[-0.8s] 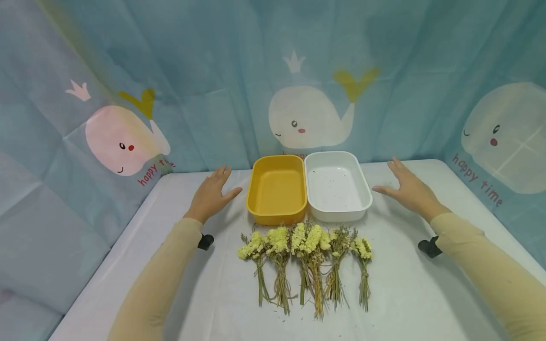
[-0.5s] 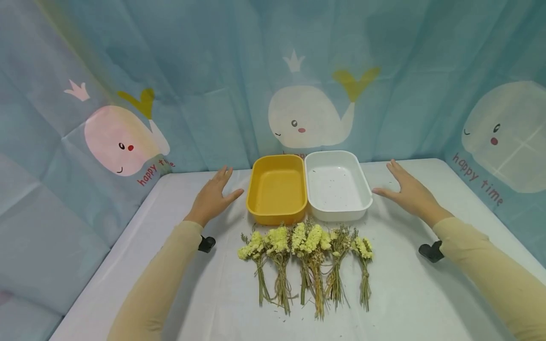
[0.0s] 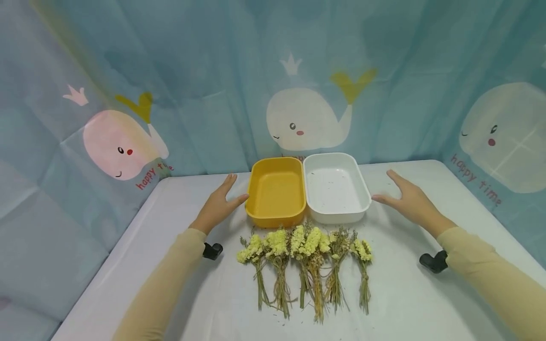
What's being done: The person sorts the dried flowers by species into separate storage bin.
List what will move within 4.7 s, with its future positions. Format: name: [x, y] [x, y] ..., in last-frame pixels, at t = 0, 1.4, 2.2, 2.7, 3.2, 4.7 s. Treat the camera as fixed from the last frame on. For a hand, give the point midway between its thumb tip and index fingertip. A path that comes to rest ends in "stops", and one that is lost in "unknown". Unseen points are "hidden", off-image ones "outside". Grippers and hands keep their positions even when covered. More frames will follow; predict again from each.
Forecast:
left hand: [236, 184] [244, 193] [243, 198] stops
right hand: [378, 183] [382, 210] [381, 241] [374, 264] [368, 270] [363, 265]

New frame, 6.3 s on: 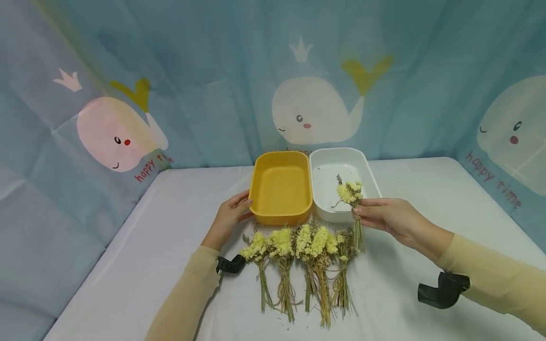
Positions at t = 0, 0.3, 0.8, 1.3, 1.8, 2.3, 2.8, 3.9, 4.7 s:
small yellow dried flower bunch: [355, 207] [349, 194] [343, 183] [338, 175] [337, 174] [334, 184] [332, 187] stops
right hand: [353, 206] [348, 195] [343, 180] [337, 174] [336, 174] [333, 182] [331, 188] [327, 192] [339, 191]

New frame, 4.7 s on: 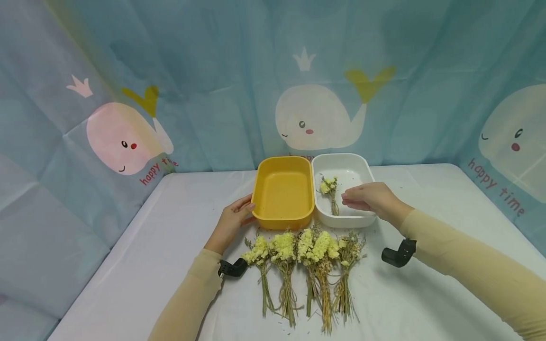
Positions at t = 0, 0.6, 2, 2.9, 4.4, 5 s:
right hand: [340, 195] [349, 214] [348, 271] [343, 277] [334, 271] [344, 275]

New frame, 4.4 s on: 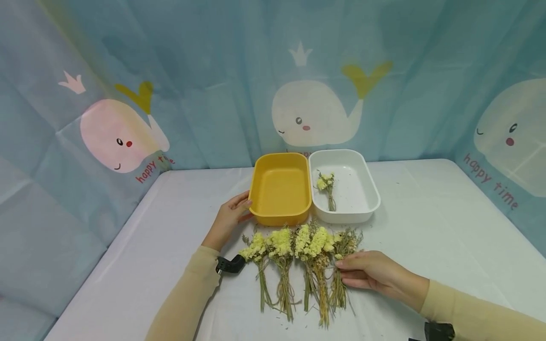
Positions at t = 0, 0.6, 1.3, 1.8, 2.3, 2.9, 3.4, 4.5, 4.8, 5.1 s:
yellow dried flower bunch with gray sprigs: [340, 260] [346, 263] [352, 246] [349, 216] [347, 188] [342, 175] [341, 180] [335, 187] stops
right hand: [331, 267] [341, 271] [354, 250] [346, 219] [346, 190] [341, 176] [338, 181] [333, 190] stops

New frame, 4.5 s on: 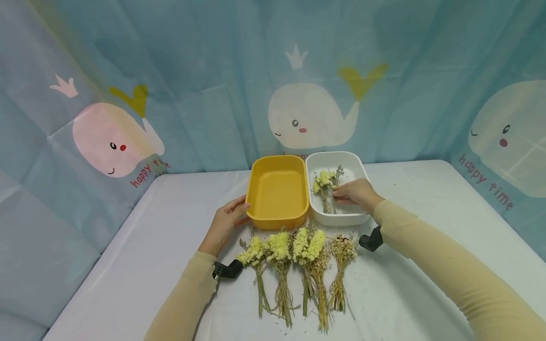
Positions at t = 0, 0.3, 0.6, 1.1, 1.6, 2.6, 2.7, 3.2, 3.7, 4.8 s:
yellow dried flower bunch with gray sprigs: [332, 189] [331, 190] [331, 190] [345, 193] stops
right hand: [330, 192] [331, 193] [332, 192] [336, 201] [345, 228] [345, 262] [346, 266] [345, 281] [341, 283] [333, 281]

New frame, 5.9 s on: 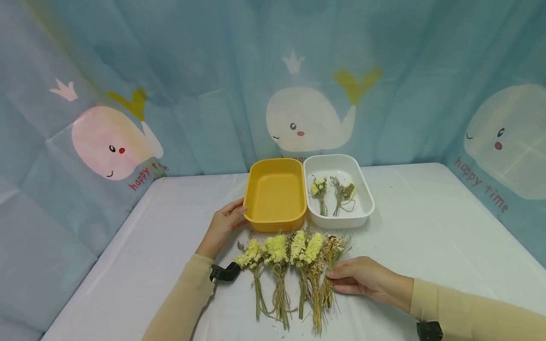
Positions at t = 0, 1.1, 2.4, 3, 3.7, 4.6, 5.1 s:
beige dried flower bunch: [328, 271] [344, 269] [333, 250] [321, 212] [300, 194] [272, 174] [265, 186]
right hand: [323, 277] [336, 277] [324, 258] [313, 218] [293, 196] [266, 178] [258, 188]

